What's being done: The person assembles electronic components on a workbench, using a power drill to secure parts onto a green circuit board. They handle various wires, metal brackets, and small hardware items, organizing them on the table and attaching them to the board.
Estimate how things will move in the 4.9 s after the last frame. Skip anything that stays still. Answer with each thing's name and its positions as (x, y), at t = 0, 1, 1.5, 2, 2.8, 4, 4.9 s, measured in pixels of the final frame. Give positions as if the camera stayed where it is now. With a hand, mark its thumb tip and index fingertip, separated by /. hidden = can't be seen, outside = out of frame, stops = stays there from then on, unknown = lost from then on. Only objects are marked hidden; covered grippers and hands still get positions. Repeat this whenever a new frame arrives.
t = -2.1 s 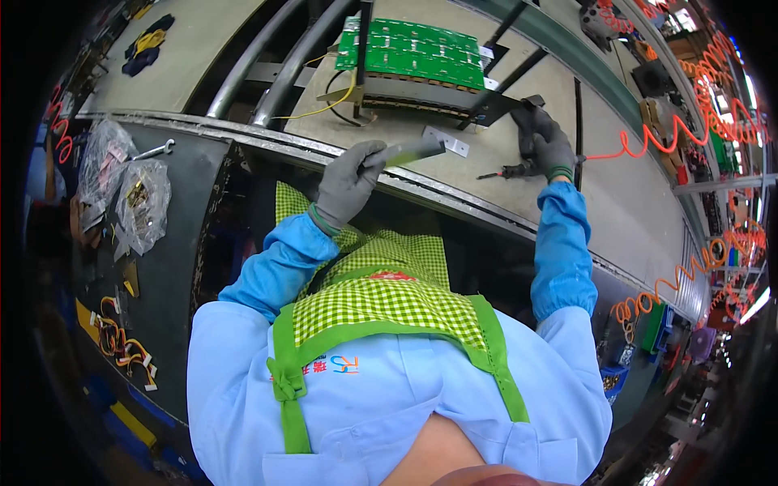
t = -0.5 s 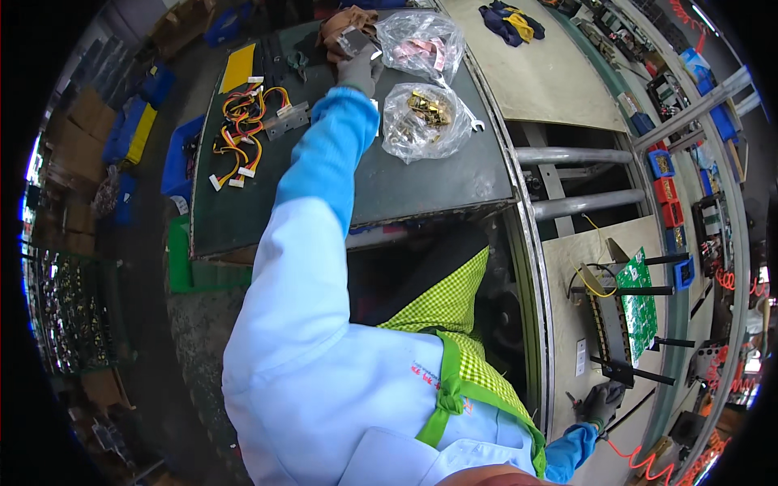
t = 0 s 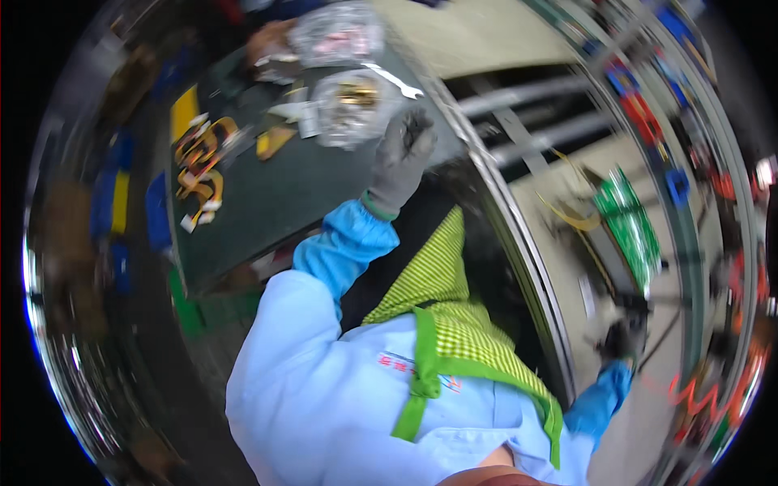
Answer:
dark gray cloth: (617, 339) (594, 311) (601, 322) (578, 309) (579, 302) (566, 303) (566, 298)
left hand: (429, 134)/(424, 112) (568, 289)/(588, 274) (567, 285)/(585, 274) (565, 268)/(579, 253) (521, 263)/(526, 250) (458, 181)/(460, 169) (265, 171)/(244, 174)
right hand: (625, 321)/(634, 308) (588, 309)/(602, 298) (589, 315)/(594, 311) (575, 303)/(591, 287) (566, 303)/(578, 287) (558, 307)/(571, 278) (563, 302)/(573, 275)

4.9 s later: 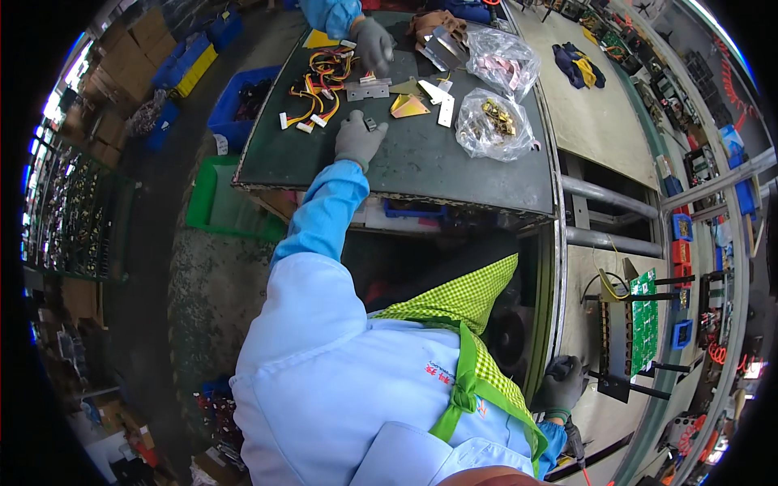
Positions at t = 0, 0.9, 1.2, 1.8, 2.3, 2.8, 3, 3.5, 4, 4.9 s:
dark gray cloth: (560, 374) (577, 371) hidden hidden hidden hidden hidden hidden hidden hidden
small metal clip: (371, 123) (390, 141) (379, 143) (360, 147) (346, 150) (238, 238) (210, 268) (166, 323) (130, 237) (102, 166)
left hand: (382, 127)/(360, 117) (391, 153)/(384, 146) (392, 155)/(387, 147) (387, 175)/(381, 169) (349, 152)/(349, 159) (299, 355)/(291, 351) (313, 379)/(309, 378) (167, 324)/(169, 321) (127, 235)/(134, 242) (99, 169)/(103, 169)
right hand: (556, 377)/(575, 358) (575, 368)/(602, 357) (597, 363)/(618, 353) (503, 245)/(509, 221) (414, 157)/(411, 141) (369, 203)/(356, 190) (296, 193)/(290, 172) (259, 187)/(270, 182) (241, 171)/(250, 172) (158, 169)/(165, 167)

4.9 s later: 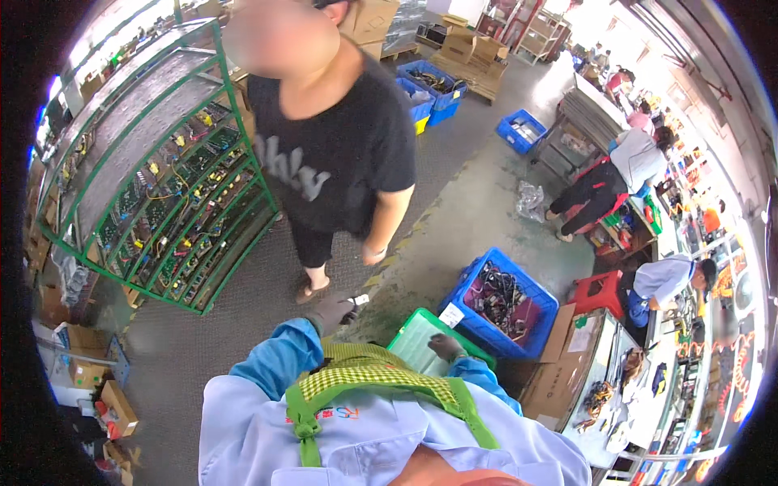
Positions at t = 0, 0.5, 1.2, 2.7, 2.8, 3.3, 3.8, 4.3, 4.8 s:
small metal clip: (360, 300) (382, 260) hidden hidden hidden hidden hidden hidden hidden
left hand: (354, 303)/(358, 305) (377, 264)/(384, 264) (443, 173)/(445, 176) (445, 164)/(443, 168) (458, 174)/(458, 178) (423, 195)/(422, 196) (480, 324)/(477, 324) (423, 459)/(426, 457) (430, 404)/(432, 398)
right hand: (425, 345)/(428, 341) (445, 328)/(446, 331) (499, 272)/(498, 272) unknown

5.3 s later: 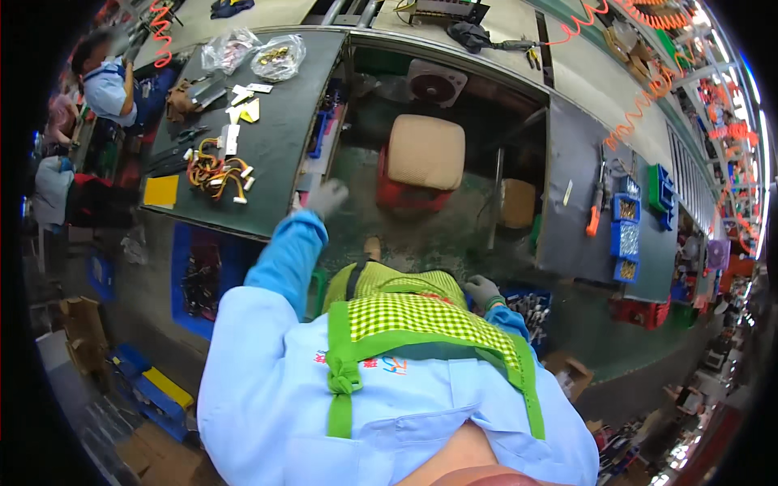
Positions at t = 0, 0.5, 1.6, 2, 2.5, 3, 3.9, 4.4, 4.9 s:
dark gray cloth: (468, 35) (468, 35) (468, 35) (468, 35) (468, 35) (468, 35) (467, 35) (476, 43) (495, 35)
left hand: (342, 195)/(342, 190) (366, 154)/(365, 157) (396, 142)/(394, 141) (403, 136)/(396, 133) (411, 102)/(404, 103) (376, 79)/(376, 76) (432, 48)/(428, 43) (425, 47)/(421, 44) (430, 44)/(426, 40)
right hand: (466, 286)/(469, 281) (466, 133)/(464, 128) (379, 125)/(377, 122) (426, 128)/(427, 127) (381, 45)/(381, 45) (390, 54)/(381, 47) (461, 46)/(460, 34) (474, 43)/(477, 33) (497, 34)/(499, 25)

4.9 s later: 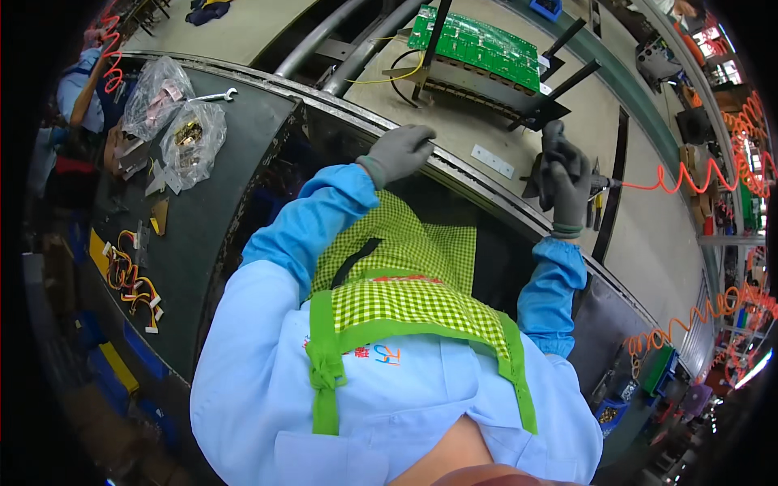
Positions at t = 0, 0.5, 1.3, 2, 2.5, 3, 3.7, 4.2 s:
dark gray cloth: (554, 164) (516, 157) (531, 173) (519, 148) (517, 154) (516, 160) (515, 153) (515, 149)
left hand: (434, 150)/(432, 136) (474, 161)/(477, 144) (474, 157)/(479, 144) (470, 139)/(465, 128) (458, 189)/(456, 178) (446, 205)/(436, 192) (430, 190)/(425, 182) (467, 162)/(467, 151)
right hand: (558, 165)/(568, 146) (495, 172)/(493, 150) (518, 182)/(518, 172) (498, 158)/(507, 129) (470, 223)/(473, 200) (374, 358)/(367, 334) (504, 205)/(509, 182) (488, 176)/(498, 138)

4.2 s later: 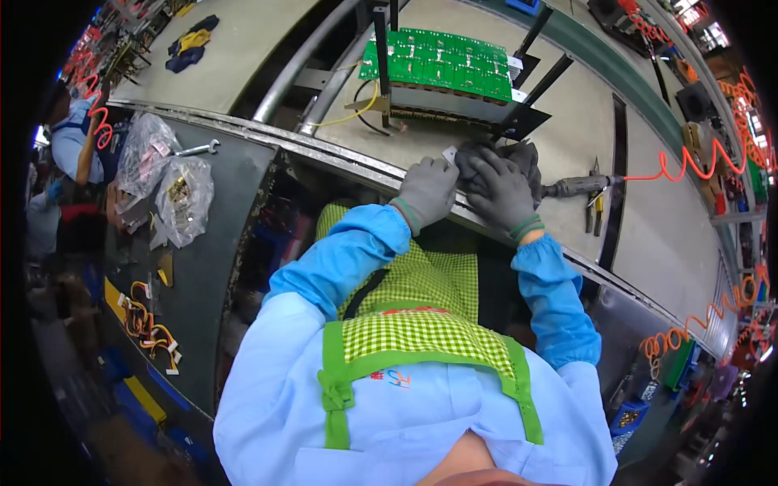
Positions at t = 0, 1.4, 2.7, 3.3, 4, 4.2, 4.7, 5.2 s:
narrow metal strip with holes: (451, 157) (458, 175) (397, 195) (387, 189) (374, 194) (384, 181) (382, 180) (378, 184)
dark gray cloth: (501, 168) (523, 198) (488, 177) (482, 178) (475, 178) (489, 167) (487, 171) (485, 172)
left hand: (454, 186)/(453, 175) (458, 187)/(461, 176) (411, 195)/(420, 209) (421, 193)/(426, 211) (416, 188)/(421, 206) stops
right hand: (478, 198)/(484, 157) (497, 214)/(491, 196) (437, 176)/(436, 152) (431, 191)/(422, 171) (427, 186)/(419, 171) (442, 156)/(438, 143) (438, 168)/(430, 151) (430, 167)/(425, 150)

